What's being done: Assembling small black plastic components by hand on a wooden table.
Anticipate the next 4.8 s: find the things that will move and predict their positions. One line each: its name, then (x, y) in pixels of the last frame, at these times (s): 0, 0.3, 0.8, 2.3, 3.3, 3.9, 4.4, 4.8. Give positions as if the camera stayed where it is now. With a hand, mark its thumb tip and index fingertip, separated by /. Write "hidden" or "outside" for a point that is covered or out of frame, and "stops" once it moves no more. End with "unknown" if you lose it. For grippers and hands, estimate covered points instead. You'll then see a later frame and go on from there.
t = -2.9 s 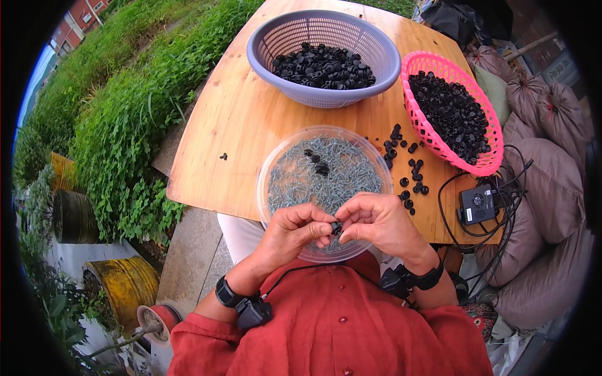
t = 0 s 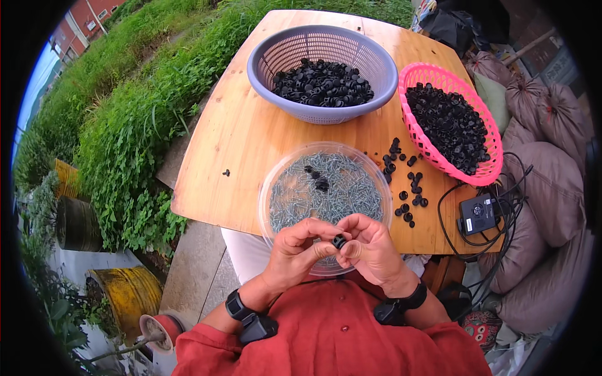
black plastic cap assembly: (339, 242) (311, 149) hidden hidden hidden hidden hidden hidden
left hand: (334, 247)/(339, 232) (307, 152)/(310, 146) (333, 206)/(329, 197) (316, 205)/(316, 202) (335, 220)/(338, 211) (338, 224)/(339, 220) stops
right hand: (348, 242)/(339, 228) (418, 202)/(410, 196) (411, 198)/(414, 192) (350, 230)/(353, 217) (348, 220)/(349, 217) (347, 230)/(345, 212) (354, 227)/(352, 213) (352, 228)/(351, 216)

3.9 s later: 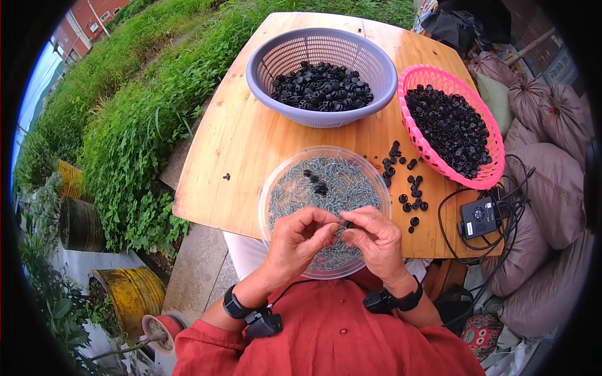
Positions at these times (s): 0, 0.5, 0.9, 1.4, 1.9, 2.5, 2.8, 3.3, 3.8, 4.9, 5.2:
small black plastic insert: (349, 225) (348, 225) (347, 227) (417, 219) (431, 218) (357, 235) (349, 238) (349, 237) (340, 242) (324, 238) (324, 241)
round black plastic cap: (403, 198) (403, 198) (403, 198) (403, 198) (379, 214) (347, 232) (343, 238) (339, 238) (336, 242) (319, 239) (319, 242)
left hand: (334, 228)/(336, 224) (335, 228)/(335, 225) (336, 231)/(337, 226) (383, 226)/(386, 203) (394, 203)/(399, 193) (343, 242)/(349, 225) (339, 246)/(345, 231) (337, 248)/(343, 233) (333, 249)/(343, 230) (314, 241)/(323, 230) (314, 243)/(325, 231)
right hand: (344, 234)/(342, 216) (350, 231)/(349, 217) (349, 232)/(348, 220) (413, 226)/(414, 213) (433, 224)/(434, 217) (356, 241)/(362, 232) (349, 245)/(353, 236) (351, 244)/(353, 236) (345, 247)/(347, 236) (332, 240)/(332, 234) (331, 242)/(331, 233)

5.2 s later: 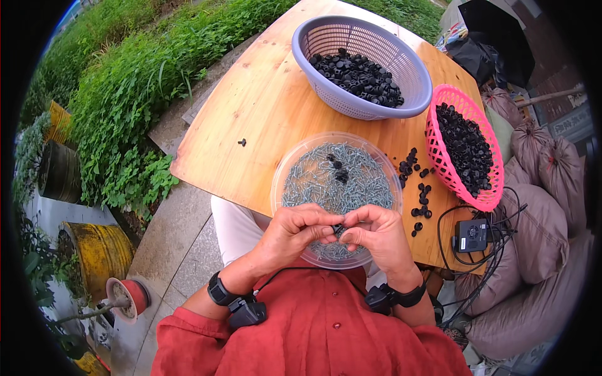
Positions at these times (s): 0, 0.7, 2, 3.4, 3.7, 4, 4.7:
left hand: (329, 230)/(344, 219) (328, 233)/(343, 224) (339, 239)/(346, 229) (316, 210)/(312, 199) (314, 208)/(308, 202) (330, 206)/(330, 201) (336, 201)/(334, 202)
right hand: (344, 231)/(346, 223) (343, 237)/(345, 226) (351, 234)/(345, 219) (362, 215)/(368, 209) (382, 206)/(385, 204) (414, 189)/(411, 179) (413, 187)/(413, 176)

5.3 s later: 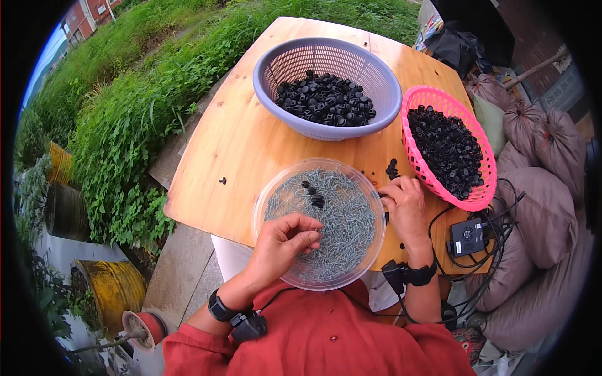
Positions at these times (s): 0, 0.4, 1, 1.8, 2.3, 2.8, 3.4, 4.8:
small black plastic insert: hidden (367, 222) (354, 234) (335, 252) (333, 254) (342, 247) (353, 243) (346, 244)
round black plastic cap: hidden hidden hidden hidden hidden hidden (367, 243) (348, 244)
left hand: (314, 233)/(319, 225) (330, 235)/(329, 234) (334, 246)/(336, 244) (332, 257)/(332, 246) (332, 259)/(335, 247) (339, 251)/(338, 241) (346, 246)/(348, 237) (345, 255)/(348, 235)
right hand: (385, 202)/(383, 191) (372, 228)/(376, 217) (340, 252)/(341, 242) (343, 252)/(344, 245) (341, 257)/(340, 249) (393, 222)/(390, 209) (369, 253)/(368, 235) (356, 242)/(357, 237)

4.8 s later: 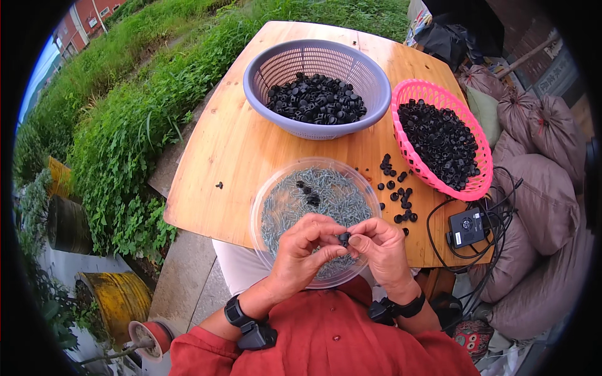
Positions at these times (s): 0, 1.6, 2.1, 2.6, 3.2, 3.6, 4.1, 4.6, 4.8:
small black plastic insert: (343, 239) (337, 229) (340, 235) (342, 237) (335, 239) (332, 241) (329, 245) (327, 247) (326, 250)
round black plastic cap: (345, 239) (338, 229) (332, 230) (328, 235) (330, 238) (331, 241) (328, 245) (327, 247) (326, 250)
left hand: (342, 250)/(345, 230) (335, 237)/(339, 220) (325, 231)/(330, 219) (319, 238)/(327, 225) (321, 241)/(329, 229) (324, 246)/(332, 233) (323, 247)/(331, 237) (319, 250)/(330, 238) (316, 252)/(329, 239)
right hand: (353, 237)/(354, 232) (339, 244)/(342, 233) (337, 244)/(342, 230) (346, 242)/(349, 230) (343, 244)/(345, 238) (344, 247)/(344, 239) (339, 247)/(338, 241) (333, 249)/(336, 239) (330, 248)/(331, 240)

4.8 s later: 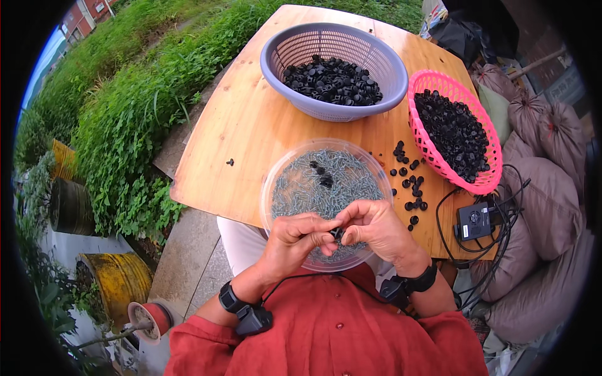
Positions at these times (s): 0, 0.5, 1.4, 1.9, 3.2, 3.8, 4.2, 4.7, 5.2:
small black plastic insert: hidden hidden hidden (402, 185) (361, 215) (360, 208) (366, 213) (354, 210) (355, 210)
left hand: (327, 235)/(341, 223) (324, 244)/(334, 229) (342, 98)/(328, 81) (322, 210)/(322, 207) (352, 217)/(347, 210) (329, 203)/(330, 196) (308, 207)/(304, 199) (321, 208)/(320, 203) (346, 217)/(348, 213)
right hand: (341, 232)/(343, 223) (333, 243)/(333, 231) (405, 193)/(408, 180) (403, 191)/(406, 182) (373, 217)/(366, 211) (368, 212)/(365, 207) (373, 217)/(370, 210) (361, 215)/(361, 207) (368, 209)/(358, 206)

